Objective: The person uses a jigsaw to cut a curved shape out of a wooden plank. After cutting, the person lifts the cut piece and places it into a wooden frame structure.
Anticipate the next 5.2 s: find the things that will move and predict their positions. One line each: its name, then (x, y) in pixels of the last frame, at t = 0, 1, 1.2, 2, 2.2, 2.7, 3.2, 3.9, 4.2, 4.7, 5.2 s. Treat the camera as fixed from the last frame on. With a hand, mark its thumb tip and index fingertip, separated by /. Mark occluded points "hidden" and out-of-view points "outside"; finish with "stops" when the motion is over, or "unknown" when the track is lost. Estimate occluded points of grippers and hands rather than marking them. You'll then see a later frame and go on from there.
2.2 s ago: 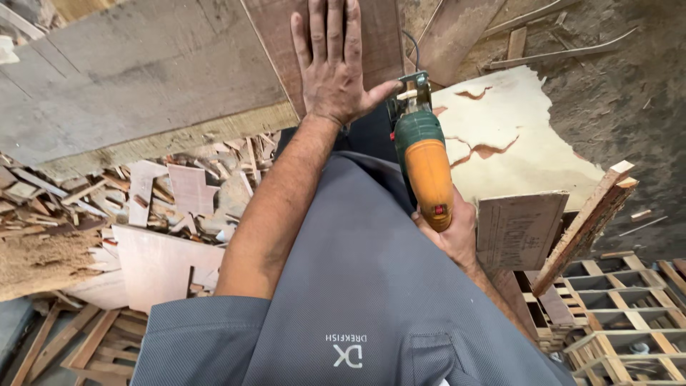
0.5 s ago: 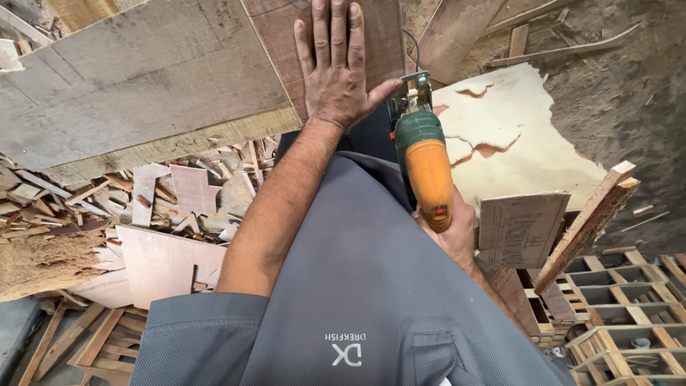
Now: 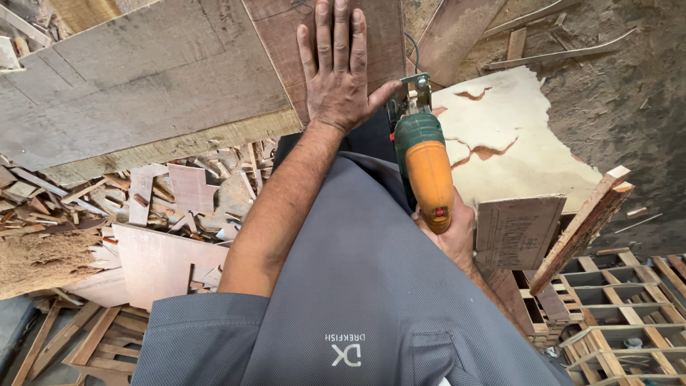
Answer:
green and orange jigsaw: (422, 154) (434, 156) (436, 156) (432, 165) (429, 166) (428, 170) (428, 180) (419, 196) (419, 190) (432, 180) (437, 178)
dark brown plywood plank with rounded corners: (325, 41) (340, 50) (343, 53) (343, 68) (341, 70) (341, 74) (347, 85) (325, 36) (327, 40) (355, 65) (358, 61)
left hand: (401, 86)/(354, 22) (407, 87)/(371, 35) (407, 89)/(373, 38) (405, 103)/(376, 56) (403, 106)/(374, 61) (401, 113)/(374, 71) (404, 124)/(378, 83) (358, 94)/(347, 71) (362, 74)/(311, 30) (375, 67)/(330, 25) (382, 69)/(334, 32)
right hand: (418, 211)/(422, 200) (428, 214)/(435, 201) (430, 213)/(436, 199) (426, 221)/(433, 209) (425, 224)/(430, 209) (421, 227)/(429, 213) (421, 233)/(427, 219) (413, 245)/(418, 233) (410, 241)/(417, 225) (428, 236)/(432, 227) (432, 233)/(435, 226)

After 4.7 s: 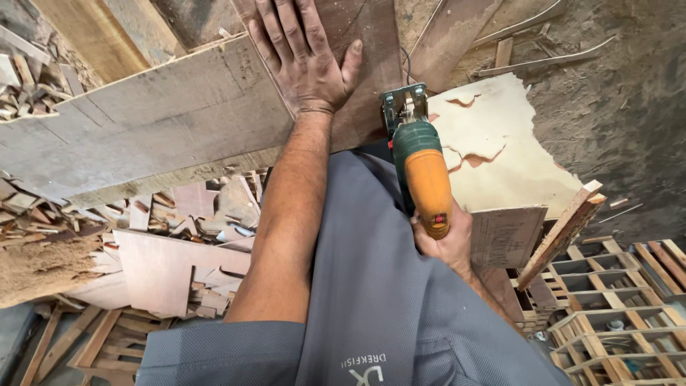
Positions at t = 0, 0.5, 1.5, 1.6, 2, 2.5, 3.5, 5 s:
green and orange jigsaw: (420, 160) (425, 157) (421, 148) (422, 147) (420, 144) (419, 142) (408, 156) (406, 141)
dark brown plywood plank with rounded corners: (332, 38) (334, 33) (330, 36) (330, 36) (326, 28) (322, 28) (310, 26) (303, 20)
left hand: (354, 40)/outside (361, 43)/(306, 0) (358, 47)/(303, 7) (358, 47)/(303, 6) (358, 47)/(301, 6) (357, 50)/(300, 10) (353, 62)/(296, 20) (349, 63)/(294, 21)
right hand: (418, 219)/(422, 210) (422, 216)/(425, 207) (417, 208)/(421, 202) (417, 205)/(423, 197) (416, 203)/(420, 196) (415, 203)/(422, 192) (401, 225)/(410, 191) (396, 198)/(411, 184)

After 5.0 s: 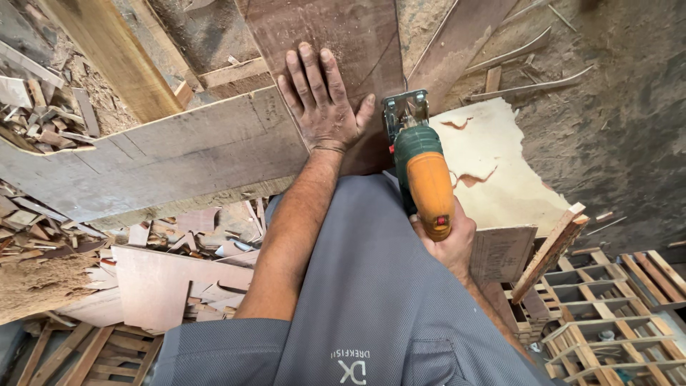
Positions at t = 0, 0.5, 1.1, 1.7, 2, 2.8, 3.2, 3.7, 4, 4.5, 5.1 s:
green and orange jigsaw: (422, 163) (424, 157) (424, 148) (426, 140) (426, 136) (423, 123) (419, 131) (412, 151) (409, 176) (407, 174) (407, 155)
dark brown plywood plank with rounded corners: (330, 51) (330, 50) (329, 45) (329, 40) (329, 36) (321, 24) (317, 30) (320, 51) (322, 70) (324, 72) (321, 21)
left hand: (370, 90)/(323, 53) (371, 89)/(324, 52) (371, 88)/(323, 50) (374, 86)/(325, 47) (373, 87)/(325, 46) (372, 87)/(324, 45) (371, 96)/(322, 56) (372, 116)/(329, 75) (373, 143)/(337, 104) (355, 118)/(335, 91) (360, 76)/(332, 31)
right hand: (414, 216)/(427, 202) (414, 209)/(431, 190) (415, 203)/(429, 184) (416, 198)/(429, 185) (417, 196)/(430, 182) (413, 185)/(426, 170) (409, 192)/(419, 178) (402, 206)/(412, 195) (393, 225)/(407, 214) (395, 222)/(405, 212) (394, 207)/(404, 201)

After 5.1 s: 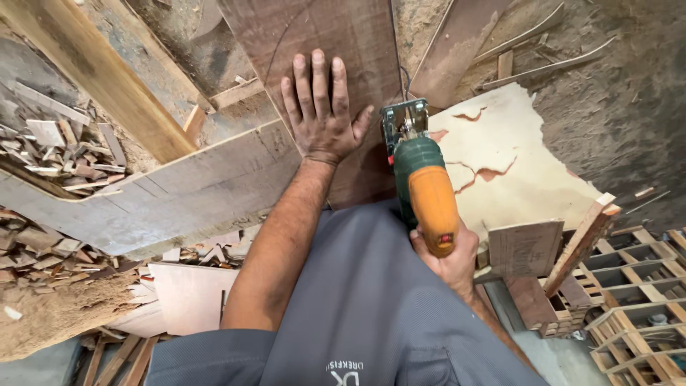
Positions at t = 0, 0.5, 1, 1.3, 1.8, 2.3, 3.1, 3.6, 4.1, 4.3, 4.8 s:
green and orange jigsaw: (426, 177) (428, 169) (430, 163) (431, 158) (432, 152) (433, 145) (433, 134) (433, 126) (433, 119) (429, 121) (429, 110)
dark brown plywood plank with rounded corners: (325, 51) (322, 44) (322, 41) (323, 40) (322, 38) (322, 37) (321, 31) (320, 31) stops
left hand: (370, 100)/(337, 61) (372, 96)/(337, 56) (374, 94)/(340, 54) (374, 94)/(341, 54) (376, 96)/(343, 54) (376, 94)/(342, 52) (374, 92)/(340, 49) (373, 90)/(341, 48) stops
right hand: (416, 232)/(426, 224) (420, 226)/(430, 219) (423, 222)/(432, 216) (422, 219)/(432, 212) (421, 215)/(432, 206) (423, 213)/(432, 202) (424, 206)/(430, 198) (422, 202)/(427, 195) (422, 196)/(425, 189) (418, 199)/(423, 191) (419, 192)/(422, 182)

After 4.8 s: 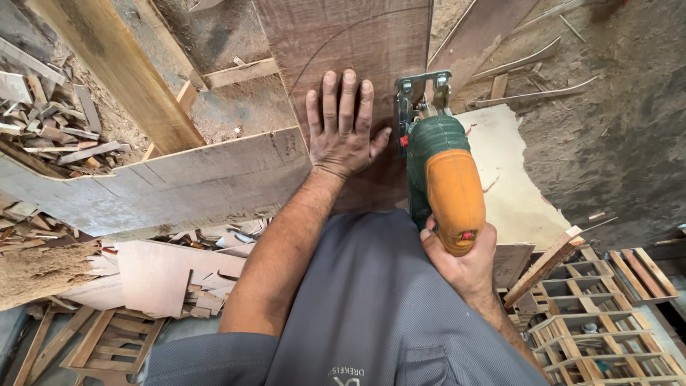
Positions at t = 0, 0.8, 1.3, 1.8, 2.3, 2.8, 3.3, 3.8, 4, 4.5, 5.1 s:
green and orange jigsaw: (445, 162) (449, 146) (446, 150) (421, 176) (427, 191) (422, 225) (413, 225) (428, 226) (428, 222) (432, 204) (433, 215)
dark brown plywood plank with rounded corners: (349, 62) (350, 57) (347, 60) (324, 58) (345, 112) (356, 164) (350, 146) (360, 126) (356, 120) (365, 133) (361, 139)
left hand: (388, 123)/(366, 84) (389, 119)/(368, 77) (385, 126)/(365, 81) (373, 136)/(350, 105) (329, 98)/(269, 86) (356, 161)/(302, 139) (356, 162)/(336, 143) (379, 147)/(370, 125) (394, 151)/(379, 117) (398, 152)/(387, 121) (396, 149)/(384, 115)
right hand: (426, 234)/(430, 225) (431, 221)/(434, 211) (426, 226)/(430, 211) (398, 240)/(414, 210) (401, 238)/(417, 211) (404, 266)/(413, 247) (398, 271)/(414, 249) (412, 274)/(420, 265) (408, 272)/(417, 264) (416, 255)/(422, 243) (421, 263)/(424, 250)

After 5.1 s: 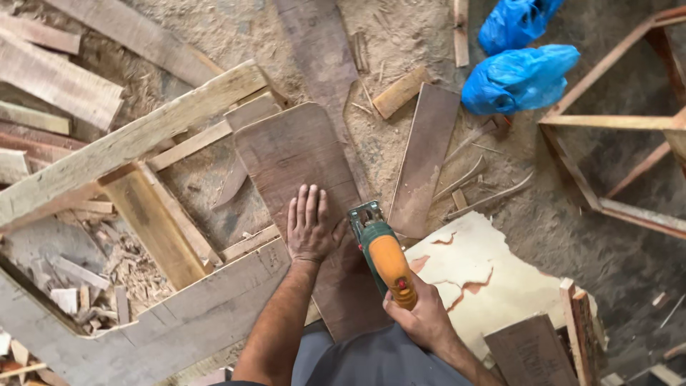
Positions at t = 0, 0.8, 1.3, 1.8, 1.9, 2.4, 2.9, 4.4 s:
green and orange jigsaw: (384, 252) (381, 262) (385, 261) (386, 261) (385, 260) (381, 264) (386, 280) (551, 367)
dark brown plywood plank with rounded corners: (313, 214) (303, 207) (304, 208) (304, 207) (303, 207) (303, 202) (306, 210) (322, 233)
left hand: (345, 217)/(322, 190) (342, 226)/(318, 199) (342, 226)/(319, 200) (342, 225)/(319, 199) (342, 225)/(318, 200) (335, 226)/(313, 201) (321, 216)/(311, 199) (341, 234)/(316, 207)
right hand: (389, 302)/(391, 292) (382, 317)/(393, 300) (385, 315)/(398, 302) (386, 315)/(398, 301) (387, 315)/(399, 301) (376, 318)/(391, 303) (373, 322)/(388, 311) (561, 383)/(556, 373)

